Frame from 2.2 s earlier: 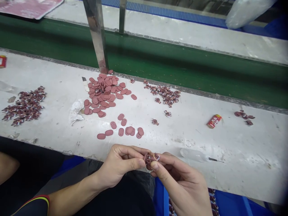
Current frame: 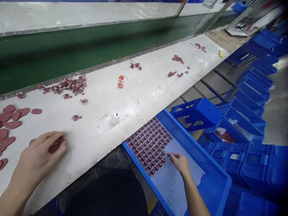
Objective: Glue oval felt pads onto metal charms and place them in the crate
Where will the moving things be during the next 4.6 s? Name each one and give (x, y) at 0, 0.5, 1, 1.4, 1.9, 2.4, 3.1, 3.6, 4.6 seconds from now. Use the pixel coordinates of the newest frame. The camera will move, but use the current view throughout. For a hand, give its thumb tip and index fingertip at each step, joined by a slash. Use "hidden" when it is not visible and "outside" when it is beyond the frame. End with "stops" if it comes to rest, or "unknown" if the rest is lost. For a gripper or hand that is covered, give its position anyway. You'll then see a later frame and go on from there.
metal charm with oval felt backing: (170, 155) (167, 158) (166, 157) (168, 155) (169, 154) (169, 157) (170, 160) (170, 157) (85, 205)
oval reddish felt pad: (54, 147) (53, 150) (52, 152) (51, 155) (53, 157) (57, 156) (57, 157) (59, 155) (64, 151)
right hand: (167, 153)/(168, 153) (166, 156)/(167, 156) (164, 157)/(166, 156) (167, 156)/(169, 154) (166, 155)/(167, 153) (168, 157)/(170, 157) (168, 159)/(169, 158) (166, 155)/(166, 156) (87, 207)/(89, 204)

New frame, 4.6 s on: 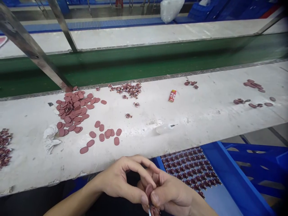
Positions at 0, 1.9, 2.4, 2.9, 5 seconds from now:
metal charm with oval felt backing: (152, 198) (132, 162) (132, 162) (132, 162) (215, 200)
left hand: (149, 212)/(156, 184) (130, 173)/(126, 164) (128, 170)/(128, 166) (129, 169)/(129, 166) (128, 134)/(126, 131)

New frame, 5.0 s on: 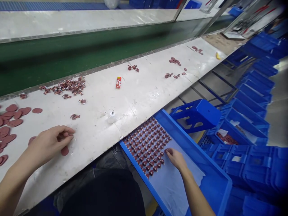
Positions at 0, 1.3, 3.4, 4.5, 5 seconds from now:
oval reddish felt pad: (66, 134) (27, 163) outside outside outside
clear needle-tip glue bottle: (111, 118) (105, 120) hidden hidden (103, 141)
left hand: (71, 135)/(72, 133) (56, 160)/(66, 146) (44, 168)/(62, 150) (41, 167)/(57, 151) (39, 171)/(57, 153)
right hand: (164, 151)/(165, 150) (103, 111)/(93, 120) unknown

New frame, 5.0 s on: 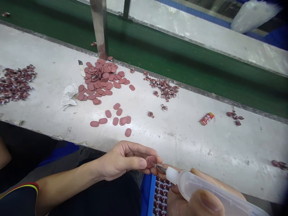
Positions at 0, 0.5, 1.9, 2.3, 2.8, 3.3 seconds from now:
oval reddish felt pad: (151, 161) (150, 160) (138, 142) (142, 149) (148, 153) (151, 153)
small red metal charm: (151, 114) (151, 114) (151, 151) (145, 149) (148, 151) (150, 149)
clear needle-tip glue bottle: (208, 194) (219, 176) (183, 147) stops
left hand: (150, 163)/(157, 154) (149, 162)/(156, 153) (138, 145)/(141, 134) (142, 153)/(142, 144) (148, 154)/(146, 155) (152, 153)/(150, 158)
right hand: (177, 188)/(165, 161) (219, 162)/(194, 154) (156, 156)/(156, 150) (148, 153)/(147, 143) (151, 155)/(153, 144) (157, 154)/(155, 148)

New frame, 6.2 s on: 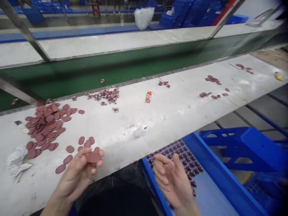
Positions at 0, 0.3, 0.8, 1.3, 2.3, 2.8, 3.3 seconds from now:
oval reddish felt pad: (93, 157) (99, 152) (96, 136) (94, 138) stops
clear needle-tip glue bottle: (140, 131) (139, 128) (136, 128) (132, 129) (127, 131) (131, 131) (138, 125)
left hand: (88, 156)/(90, 150) (100, 153)/(105, 146) (101, 140)/(107, 134) (99, 140)/(107, 134) (99, 140)/(107, 134) (99, 140)/(106, 134) (99, 140)/(104, 134)
right hand: (174, 153)/(154, 156) (142, 120)/(133, 124) unknown

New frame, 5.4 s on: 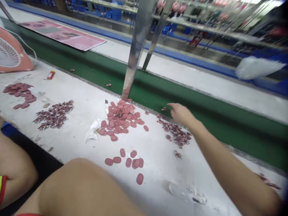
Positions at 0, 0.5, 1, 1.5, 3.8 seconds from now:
oval reddish felt pad: hidden (139, 175) (173, 213) outside hidden
small red metal charm: (164, 109) (177, 152) outside outside outside

